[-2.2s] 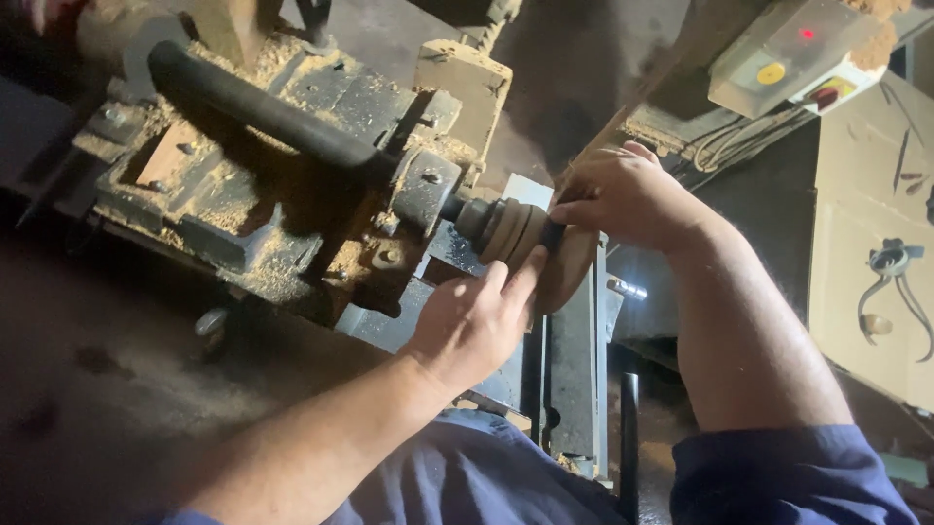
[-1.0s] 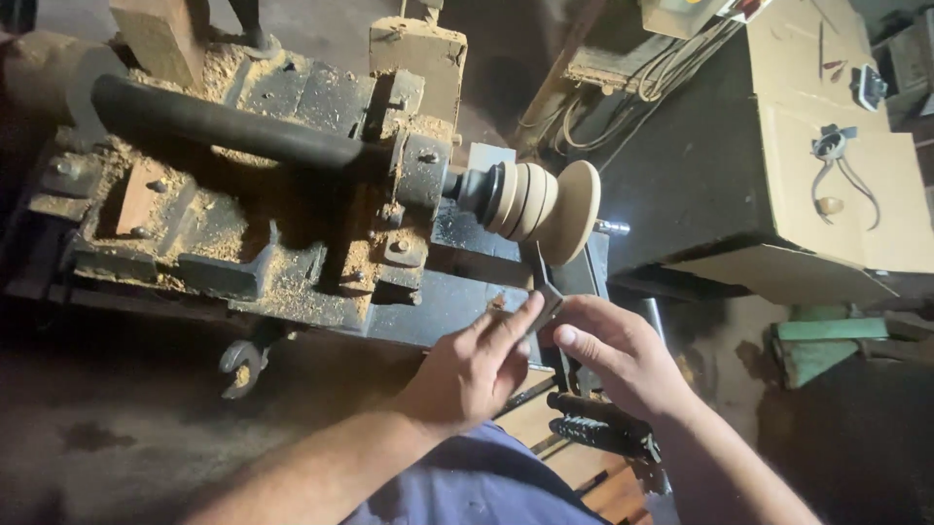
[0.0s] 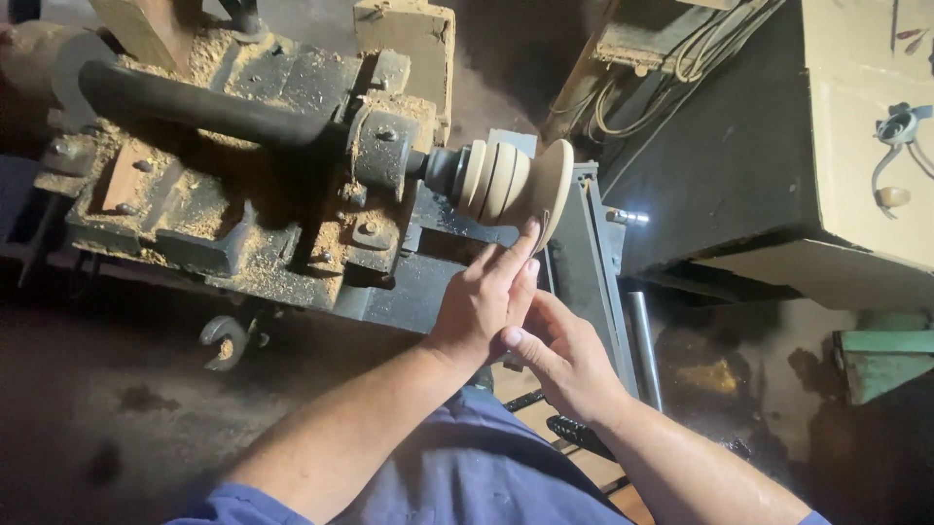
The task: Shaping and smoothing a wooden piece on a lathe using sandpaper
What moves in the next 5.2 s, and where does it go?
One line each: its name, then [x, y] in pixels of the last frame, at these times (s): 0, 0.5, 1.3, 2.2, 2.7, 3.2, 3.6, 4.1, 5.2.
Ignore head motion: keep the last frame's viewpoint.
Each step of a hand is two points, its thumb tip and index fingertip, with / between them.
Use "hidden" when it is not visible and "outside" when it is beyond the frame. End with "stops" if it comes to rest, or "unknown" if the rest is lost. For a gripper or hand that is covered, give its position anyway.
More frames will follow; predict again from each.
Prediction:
sandpaper strip: [541, 236] [541, 232] [556, 221] [570, 221] [526, 223] [492, 258] [492, 344] [490, 243] [494, 225]
left hand: [529, 268]/[536, 222] [531, 263]/[538, 218] [542, 263]/[556, 213] [548, 255]/[576, 220] [524, 254]/[526, 206] [438, 296]/[436, 247] [466, 354]/[475, 340] [489, 284]/[487, 213] [490, 266]/[512, 199]
right hand: [499, 336]/[499, 292] [502, 337]/[502, 293] [516, 324]/[508, 291] [530, 324]/[513, 293] [503, 327]/[500, 288] [522, 317]/[511, 296] [516, 356]/[520, 357] [517, 182]/[553, 180] [510, 174]/[519, 144]

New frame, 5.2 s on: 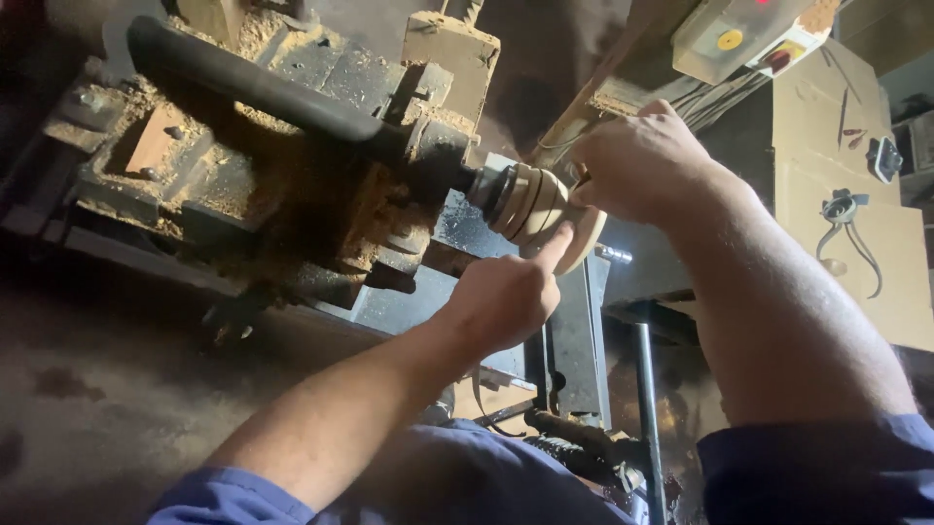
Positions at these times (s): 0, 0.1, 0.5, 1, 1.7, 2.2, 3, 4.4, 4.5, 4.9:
sandpaper strip: [546, 245] [544, 244] [554, 254] [537, 229] [554, 252] [533, 222] [526, 239] [560, 254] [556, 256] [553, 258]
left hand: [538, 282]/[565, 223] [539, 284]/[568, 225] [543, 282]/[576, 223] [526, 276]/[559, 219] [542, 285]/[577, 223] [515, 269]/[553, 212] [525, 269]/[536, 200] [552, 283]/[575, 207] [543, 285]/[570, 212] [546, 283]/[569, 215]
right hand: [573, 201]/[579, 175] [573, 199]/[580, 173] [573, 194]/[581, 171] [571, 185]/[571, 171] [581, 188]/[582, 173] [562, 182]/[568, 174] [534, 170]/[556, 169] [596, 184]/[606, 180] [581, 188]/[600, 186] [593, 186]/[604, 191]

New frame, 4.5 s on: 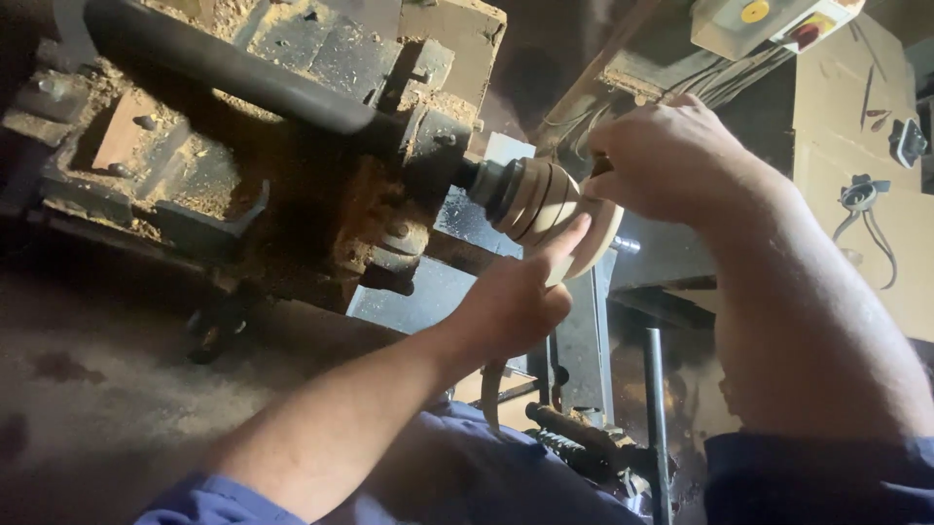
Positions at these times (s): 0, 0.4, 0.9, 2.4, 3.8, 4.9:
sandpaper strip: [560, 262] [557, 265] [543, 252] [544, 228] [497, 260] [510, 270]
left hand: [546, 297]/[576, 214] [550, 295]/[575, 217] [528, 294]/[567, 224] [511, 281]/[562, 227] [494, 291]/[512, 208] [516, 296]/[532, 215]
right hand: [589, 189]/[611, 186] [603, 186]/[615, 193] [585, 199]/[599, 196] [566, 179]/[578, 173] [520, 166]/[537, 160] [532, 177]/[559, 177]

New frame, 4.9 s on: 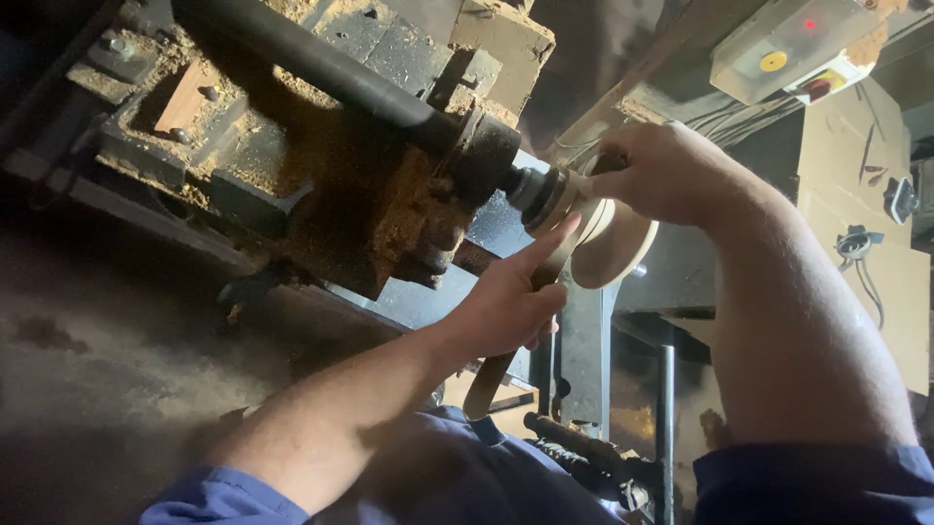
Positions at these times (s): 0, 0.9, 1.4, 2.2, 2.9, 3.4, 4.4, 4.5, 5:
sandpaper strip: [549, 271] [549, 279] [572, 273] [594, 264] [612, 269] [651, 337] [619, 287] [618, 288] [610, 393]
left hand: [555, 295]/[576, 222] [561, 282]/[567, 244] [569, 289]/[587, 247] [579, 305]/[565, 317] [573, 320]/[614, 281] [628, 387]/[620, 385] [564, 404]/[560, 412] [567, 408]/[563, 414] [583, 438]/[580, 429]
right hand: [580, 186]/[604, 189] [583, 168]/[601, 179] [600, 177]/[620, 185] [651, 191]/[670, 205] [647, 218]/[663, 212] [679, 288]/[702, 286] [631, 325]/[637, 279] [631, 323]/[638, 273] [618, 318]/[595, 277]

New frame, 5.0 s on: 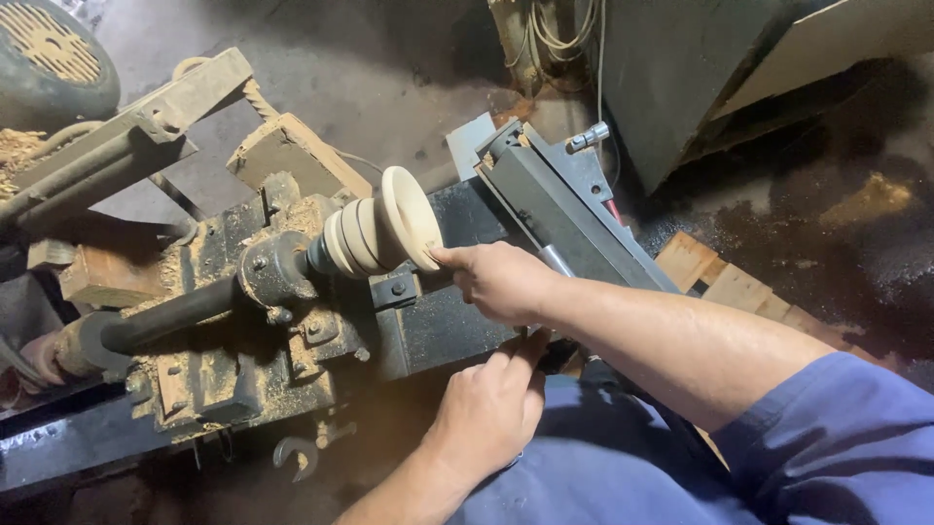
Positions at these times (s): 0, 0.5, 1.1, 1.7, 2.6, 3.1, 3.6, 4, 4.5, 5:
sandpaper strip: [522, 332] [508, 330] [511, 333] [510, 339] [513, 335] [510, 350] [519, 354] [516, 355] [518, 351] [506, 342]
left hand: [524, 390]/[518, 384] [522, 385]/[531, 354] [524, 392]/[534, 356] [523, 402]/[536, 362] [529, 410]/[536, 374] [519, 424]/[528, 401] [528, 427]/[540, 399] [521, 427]/[537, 396] [523, 426]/[538, 396] [511, 418]/[530, 383]
right hand: [462, 274]/[431, 254] [469, 280]/[418, 243] [468, 292]/[425, 239] [475, 293]/[421, 249] [468, 295]/[420, 243] [470, 301]/[428, 244] [474, 304]/[429, 251] [470, 309]/[424, 253] [469, 306]/[422, 253] [462, 298]/[411, 248]

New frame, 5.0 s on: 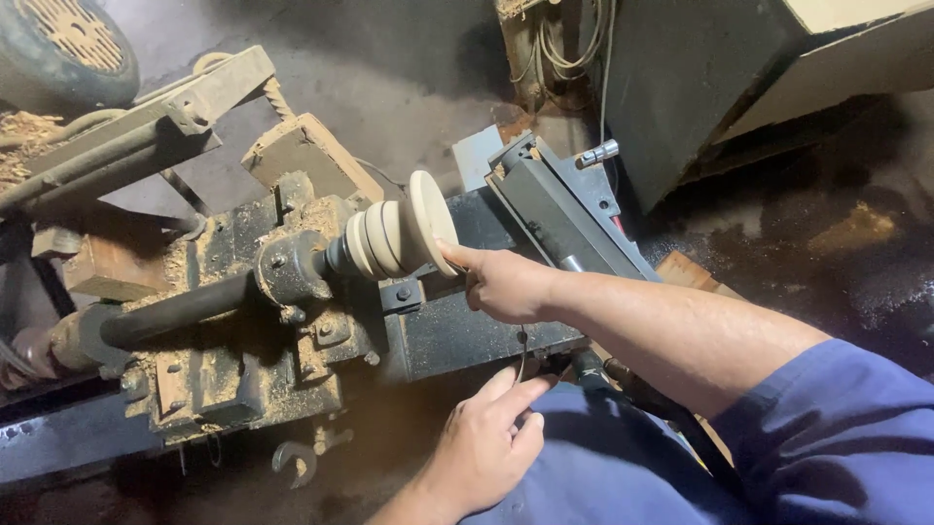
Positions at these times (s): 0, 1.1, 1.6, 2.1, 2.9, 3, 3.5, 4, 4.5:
sandpaper strip: [524, 344] [521, 353] [365, 363] [366, 368] [393, 397] [386, 383] [451, 293] [448, 250] [457, 251]
left hand: [532, 419]/[550, 385] [518, 435]/[537, 386] unknown
right hand: [483, 298]/[432, 247] [479, 302]/[444, 245] [428, 356]/[410, 339] [402, 371]/[396, 357] [402, 412]/[379, 324] [399, 410]/[375, 318] [471, 336]/[437, 247] [488, 289]/[450, 241] [488, 312]/[456, 249]

